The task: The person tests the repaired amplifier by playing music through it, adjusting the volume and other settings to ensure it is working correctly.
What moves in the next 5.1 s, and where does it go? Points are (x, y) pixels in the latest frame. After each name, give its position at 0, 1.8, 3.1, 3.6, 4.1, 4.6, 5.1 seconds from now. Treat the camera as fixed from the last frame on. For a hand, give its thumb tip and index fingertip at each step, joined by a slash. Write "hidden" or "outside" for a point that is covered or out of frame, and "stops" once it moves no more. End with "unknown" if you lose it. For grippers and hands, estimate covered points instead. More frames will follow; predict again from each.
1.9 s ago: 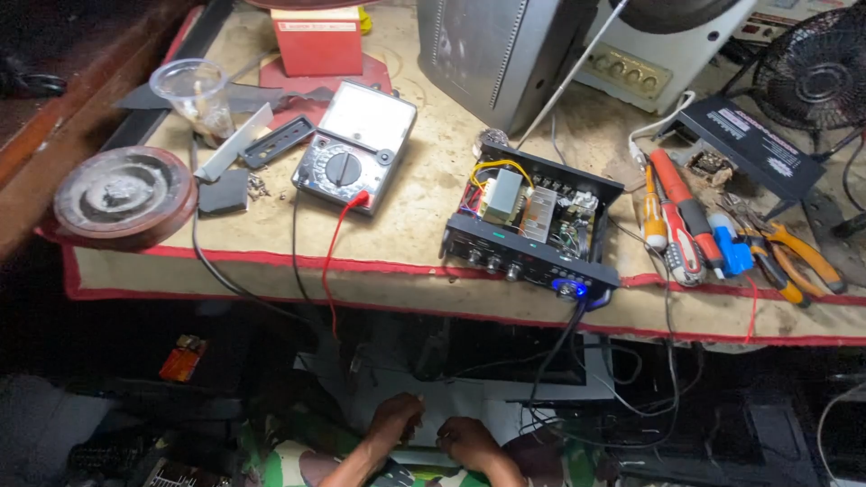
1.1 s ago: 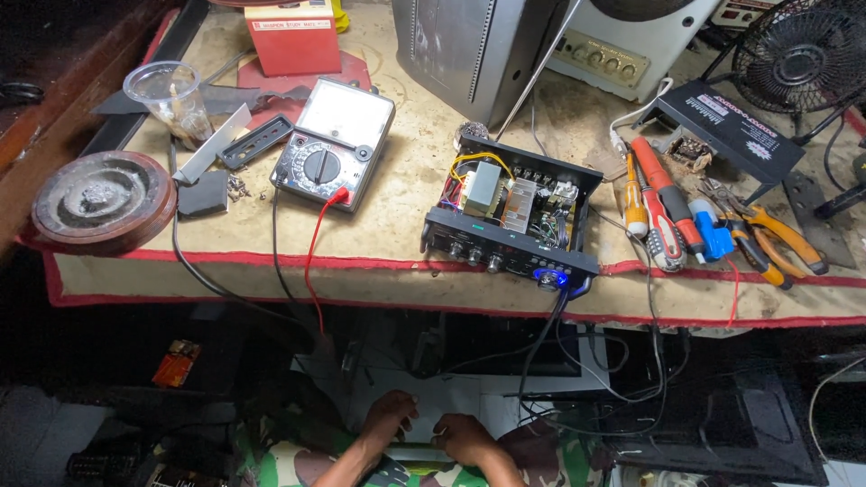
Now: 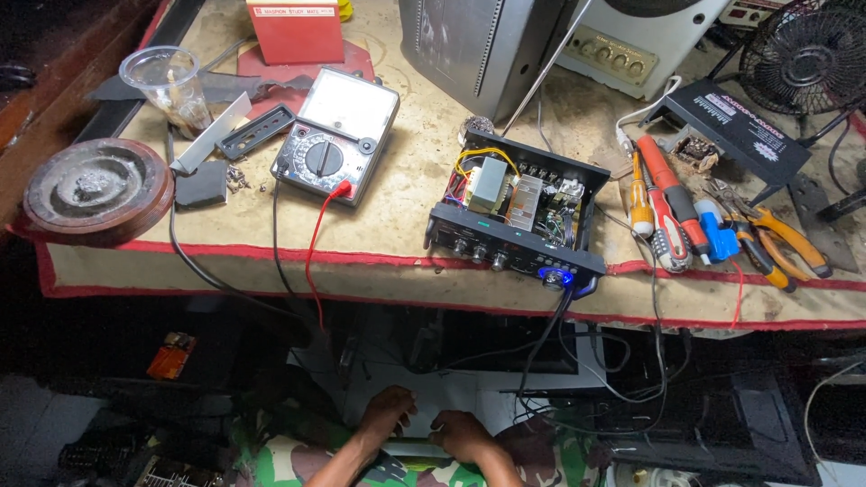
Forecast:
left hand: (415, 394)/(414, 401) (417, 399)/(420, 398) (424, 395)/(424, 399) (423, 396)/(422, 399) (415, 327)/(407, 314) (466, 237)/(450, 190) (460, 233)/(450, 194)
right hand: (430, 436)/(431, 431) outside/(505, 486) (580, 273)/(607, 246) (566, 267)/(594, 241) (567, 273)/(616, 243) (564, 277)/(613, 248) (552, 285)/(575, 268)

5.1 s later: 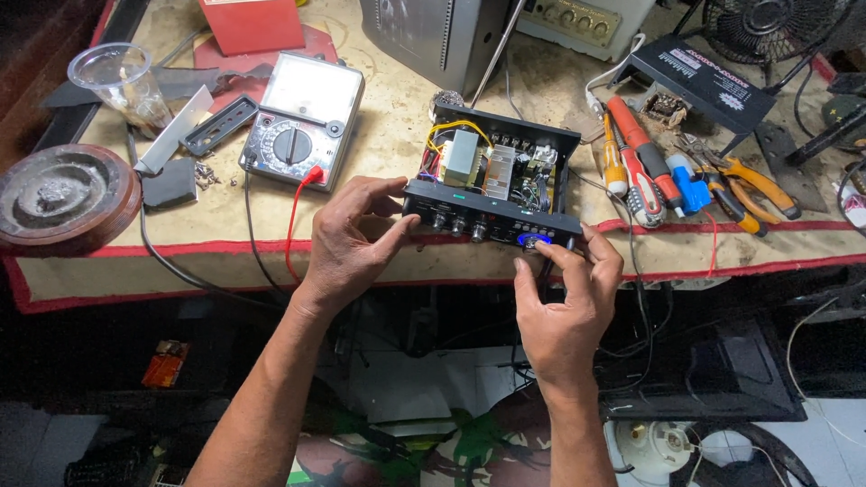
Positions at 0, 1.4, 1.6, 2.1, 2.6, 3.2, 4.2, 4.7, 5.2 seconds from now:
right hand: (523, 265)/(543, 246) (522, 256)/(537, 246) (521, 257)/(536, 246) (525, 260)/(550, 245) (557, 258)/(582, 244) (558, 259)/(579, 249) unknown

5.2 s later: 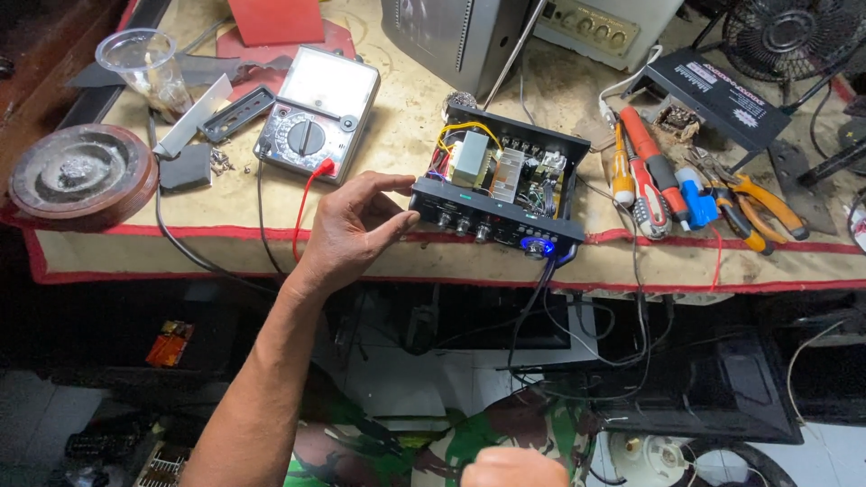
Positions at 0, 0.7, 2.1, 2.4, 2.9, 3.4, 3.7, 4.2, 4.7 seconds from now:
right hand: outside (410, 409)/(439, 450) (525, 256)/(530, 249) (523, 255)/(532, 248) (523, 257)/(533, 249) (524, 256)/(532, 249) stops

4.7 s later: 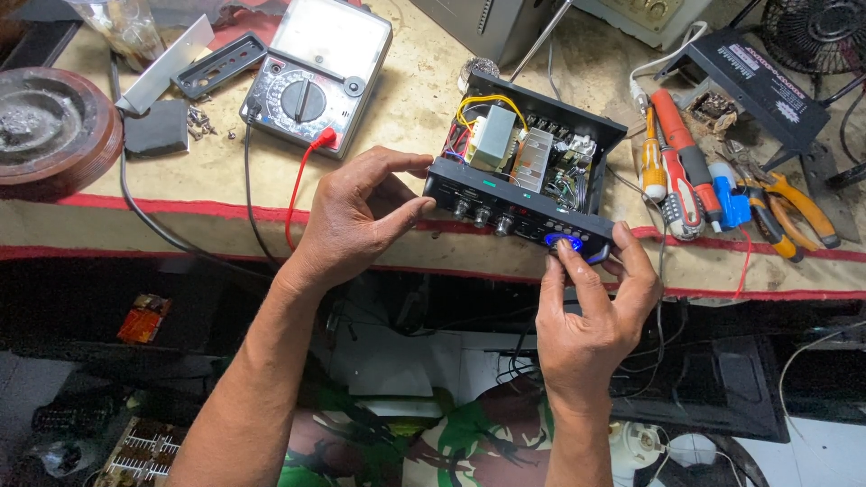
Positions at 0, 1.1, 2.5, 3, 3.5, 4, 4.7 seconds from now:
right hand: (559, 256)/(559, 244) (579, 247)/(614, 225) (577, 250)/(612, 223) (577, 250)/(611, 224) (578, 250)/(612, 224) (577, 250)/(612, 225) (584, 245)/(610, 221)

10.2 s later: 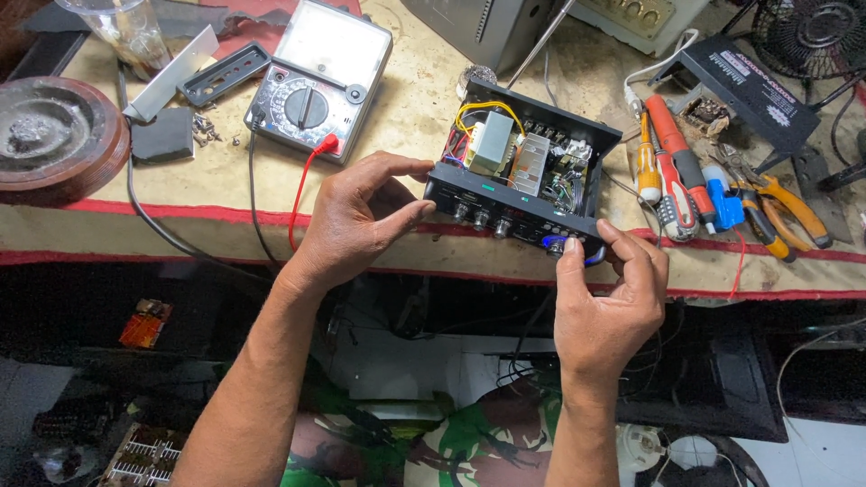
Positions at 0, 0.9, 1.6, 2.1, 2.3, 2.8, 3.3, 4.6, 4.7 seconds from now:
right hand: (574, 246)/(603, 224) (573, 247)/(603, 222) (573, 246)/(602, 224) (571, 247)/(602, 224) (567, 248)/(601, 224) (546, 259)/(607, 237) (566, 254)/(609, 231) (578, 248)/(608, 223) (574, 249)/(604, 224)

